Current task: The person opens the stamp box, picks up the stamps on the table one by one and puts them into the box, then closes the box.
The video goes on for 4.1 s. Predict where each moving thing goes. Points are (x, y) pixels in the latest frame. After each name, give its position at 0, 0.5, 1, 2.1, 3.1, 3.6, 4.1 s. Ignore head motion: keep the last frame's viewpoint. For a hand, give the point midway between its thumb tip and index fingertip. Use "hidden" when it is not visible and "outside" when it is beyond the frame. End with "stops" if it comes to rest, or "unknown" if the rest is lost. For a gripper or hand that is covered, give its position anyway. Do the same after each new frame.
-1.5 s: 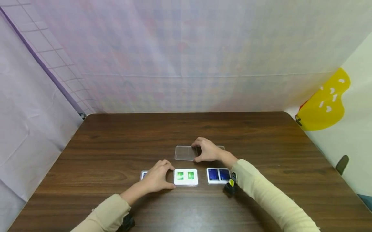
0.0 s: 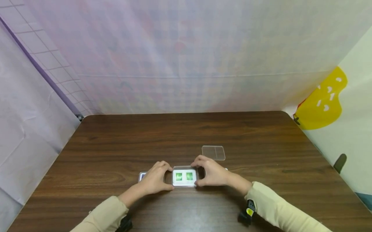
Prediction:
left hand: (179, 177) (179, 177) (179, 177) (188, 173) (212, 175) (212, 175) unknown
right hand: (198, 173) (197, 176) (196, 176) (208, 161) (224, 152) (225, 152) unknown

